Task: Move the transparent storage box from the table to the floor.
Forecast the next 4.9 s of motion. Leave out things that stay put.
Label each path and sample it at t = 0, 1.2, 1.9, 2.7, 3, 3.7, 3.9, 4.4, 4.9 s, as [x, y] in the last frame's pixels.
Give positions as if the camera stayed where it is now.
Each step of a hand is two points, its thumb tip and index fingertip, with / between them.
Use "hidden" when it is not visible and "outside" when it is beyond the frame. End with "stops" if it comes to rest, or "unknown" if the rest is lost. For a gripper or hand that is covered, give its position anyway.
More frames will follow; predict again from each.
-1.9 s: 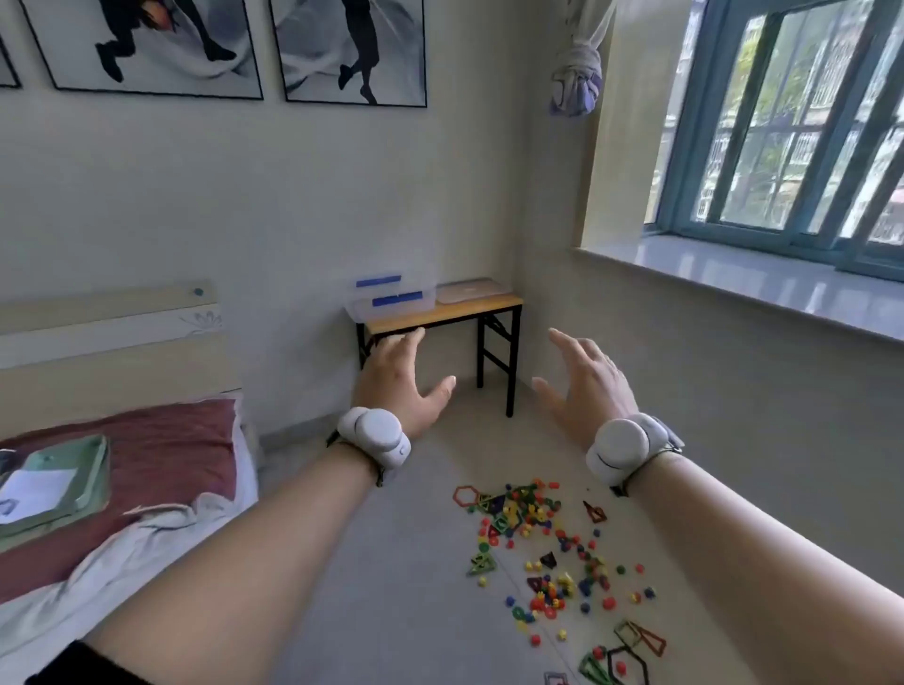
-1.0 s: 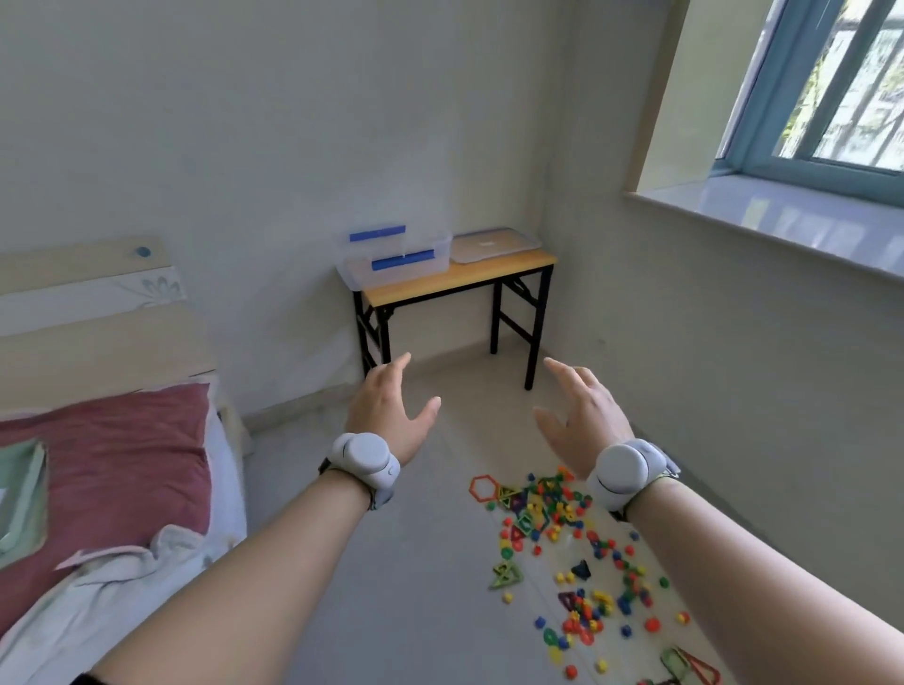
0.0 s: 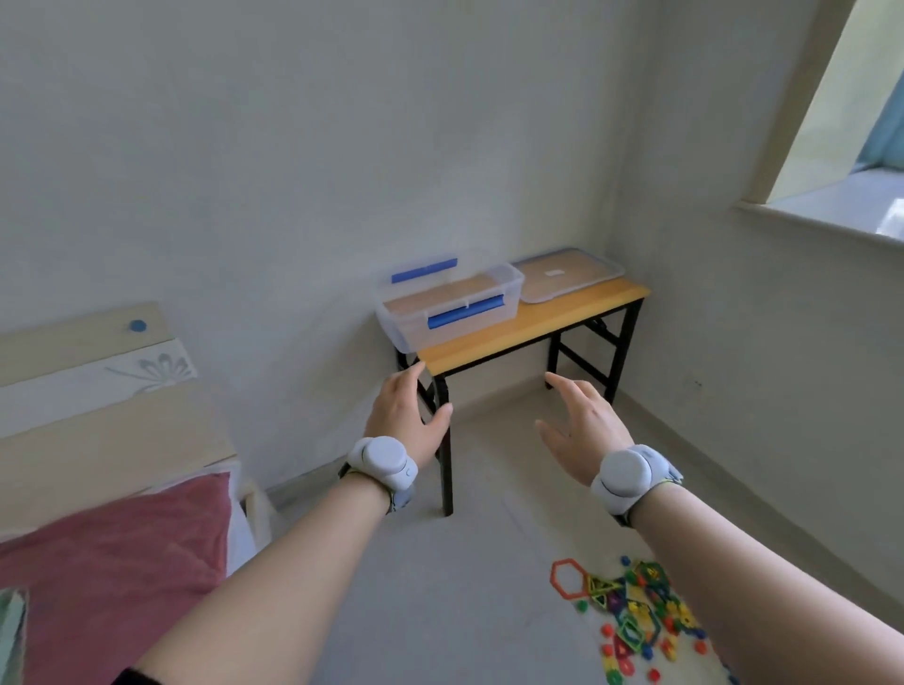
transparent storage box with blue latches: [449, 302] [449, 302] [438, 299] [532, 299] [597, 332] [630, 372] [629, 371] [610, 401] [583, 454]
left hand: [446, 401]/[419, 357] [396, 307]/[378, 302] [396, 323]/[395, 330] [450, 330]/[452, 323] [508, 359]/[505, 356] [555, 394]/[555, 390] [562, 393]/[563, 390] [562, 426]/[557, 420] [553, 485]/[547, 480]
right hand: [541, 416]/[550, 368] [450, 315]/[456, 293] [425, 324]/[438, 311] [509, 318]/[553, 317] [555, 358]/[582, 376] [601, 406]/[652, 403] [604, 393]/[648, 400] [592, 435]/[622, 445] [577, 491]/[600, 491]

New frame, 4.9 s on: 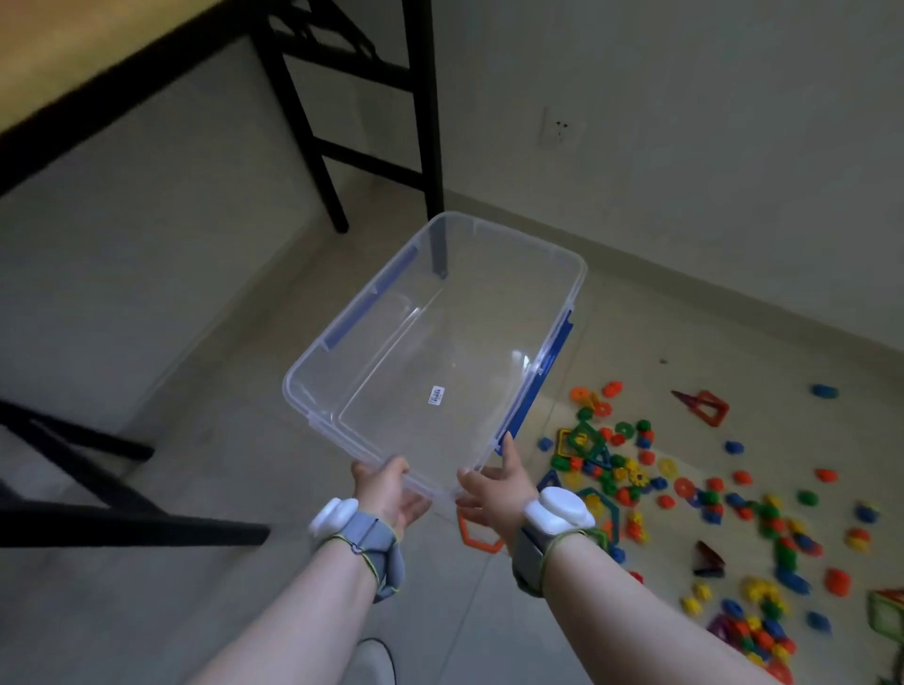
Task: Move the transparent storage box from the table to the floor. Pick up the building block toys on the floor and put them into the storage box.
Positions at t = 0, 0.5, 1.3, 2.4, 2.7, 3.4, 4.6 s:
transparent storage box with blue latches: [438, 356] [446, 386] stops
bunch of small blocks with yellow square tile: hidden hidden [583, 483] [598, 474] [601, 478] [608, 498] [466, 427]
left hand: [406, 469]/[390, 461] [418, 456]/[408, 451] [457, 455]/[422, 418] [588, 501]/[585, 447] [598, 501]/[597, 456] [591, 499]/[600, 479] [461, 413]/[438, 380]
right hand: [460, 472]/[502, 430] [452, 470]/[482, 444] [499, 477]/[518, 445] [608, 493]/[617, 455] [602, 499]/[602, 462] [613, 513]/[610, 493] [487, 403]/[492, 393]

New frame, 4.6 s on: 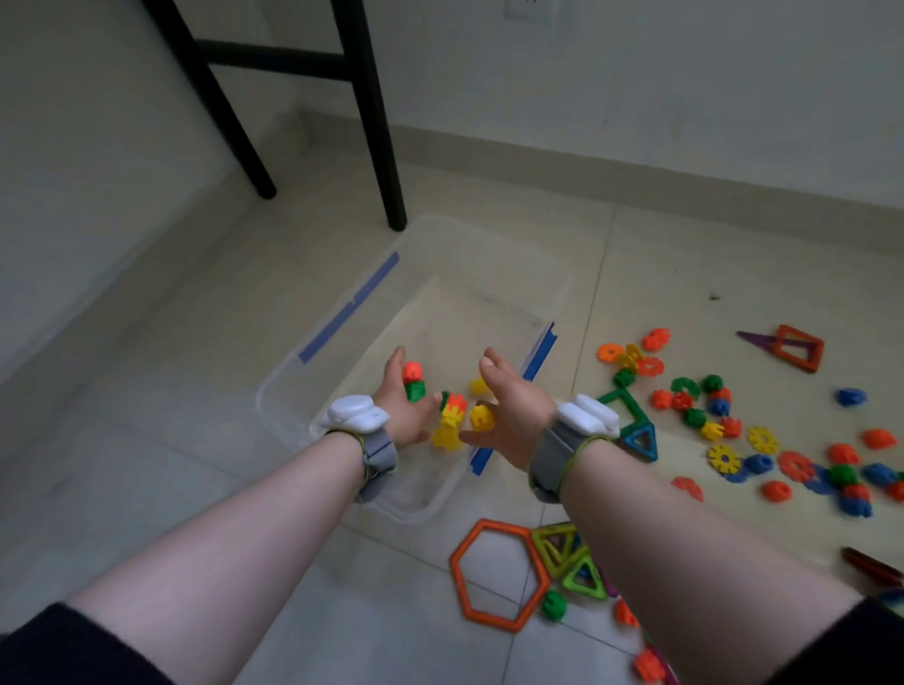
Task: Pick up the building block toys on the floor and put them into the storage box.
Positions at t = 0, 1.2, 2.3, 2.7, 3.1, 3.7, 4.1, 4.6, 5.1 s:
bunch of colorful magnetic shape tiles: hidden [598, 552] [629, 430] [446, 378] [417, 427] stops
bunch of green and yellow triangle tiles and blocks: outside outside outside outside outside outside outside [698, 655] [672, 602]
left hand: [440, 389]/[399, 344] [602, 593]/[560, 498] [587, 422]/[595, 399] [402, 369]/[399, 357] [428, 386]/[394, 335] [601, 591]/[597, 500] outside/[627, 594] outside/[708, 587] [691, 638]/[695, 579]
right hand: [478, 358]/[484, 349] [637, 595]/[677, 520] [742, 407]/[734, 408] [515, 349]/[510, 346] [500, 388]/[518, 361] [712, 614]/[736, 548] outside outside/[784, 629] [701, 639]/[705, 581]

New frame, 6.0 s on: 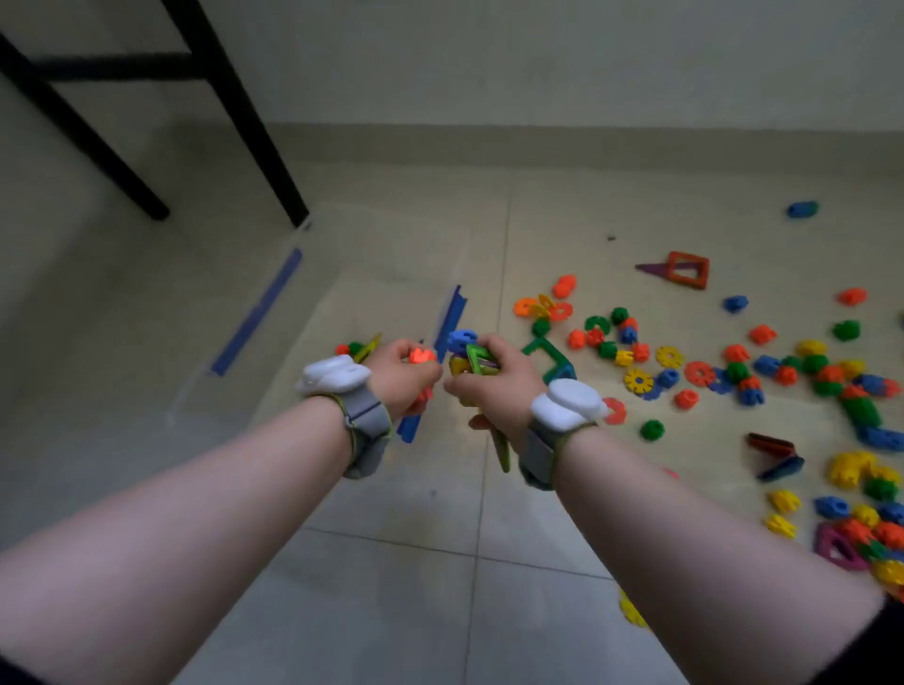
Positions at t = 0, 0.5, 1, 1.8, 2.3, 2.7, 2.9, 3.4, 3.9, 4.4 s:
bunch of green and yellow triangle tiles and blocks: [459, 367] [385, 345] [371, 342] stops
bunch of small gear blocks and discs: [553, 418] [553, 418] [553, 418] [553, 418] [583, 437] [586, 460] [589, 470] [476, 357] [374, 365] [356, 375]
bunch of flower-shaped discs: hidden hidden hidden hidden hidden hidden [581, 542] [581, 542] [581, 542] [568, 524]
left hand: [436, 368]/[431, 371] [371, 333]/[346, 302] [481, 459]/[458, 404] [533, 459]/[491, 419] [583, 459]/[574, 407] [579, 472]/[583, 446] [576, 475]/[582, 469] [472, 369]/[484, 347] [378, 374]/[361, 323] [523, 523]/[517, 475]
right hand: [448, 382]/[456, 350] [398, 353]/[395, 329] [600, 480]/[617, 443] [593, 524]/[628, 455] [598, 453]/[613, 400] [592, 463]/[593, 447] [597, 476]/[586, 469] [478, 364]/[473, 357] [460, 381]/[459, 344] [600, 510]/[622, 483]

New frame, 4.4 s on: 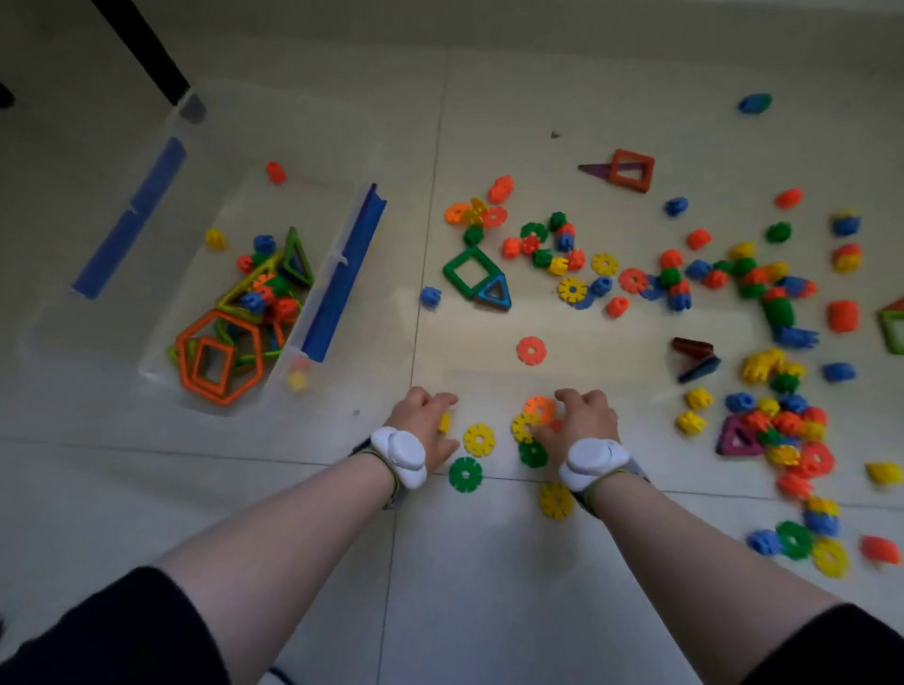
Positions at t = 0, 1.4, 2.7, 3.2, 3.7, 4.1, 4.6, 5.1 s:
bunch of flower-shaped discs: [506, 441] [507, 460] [494, 440] [503, 448] [312, 261] [284, 201] stops
bunch of yellow blocks and dark tiles: [746, 371] [746, 371] [746, 371] [746, 371] [746, 371] [746, 371] [746, 371] [716, 367]
left hand: [455, 442]/[452, 397] [475, 486]/[462, 452] [493, 449]/[484, 418] [487, 449]/[479, 443] [281, 245]/[246, 225] [399, 287]/[363, 228] [656, 373]/[628, 312] [724, 390]/[714, 338]
right hand: [532, 426]/[556, 399] [539, 450]/[545, 436] [502, 454]/[504, 421] [502, 456]/[502, 438] [291, 238]/[311, 216] [447, 317]/[462, 272] [711, 355]/[741, 321] [713, 386]/[756, 337]

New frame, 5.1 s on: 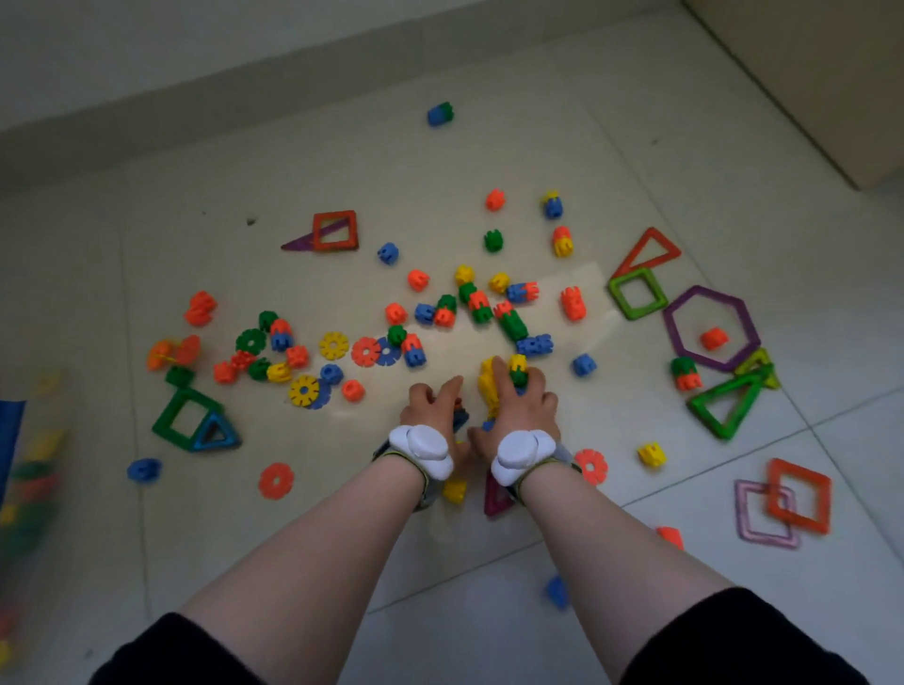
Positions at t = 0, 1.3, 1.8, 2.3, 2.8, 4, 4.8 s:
bunch of yellow blocks and dark tiles: [484, 395] [188, 363] outside outside outside outside hidden
bunch of blocks with green square and blue triangle tiles: [215, 403] [215, 403] [215, 403] [215, 403] [237, 394] [185, 369] outside
left hand: [473, 435]/[456, 378] [57, 402]/[72, 348] outside [49, 431]/[37, 364] [222, 444]/[168, 347] [145, 404]/[172, 364] outside
right hand: [472, 429]/[496, 359] [118, 403]/[125, 374] outside [127, 431]/[128, 365] [291, 404]/[308, 329] [180, 402]/[178, 386] outside

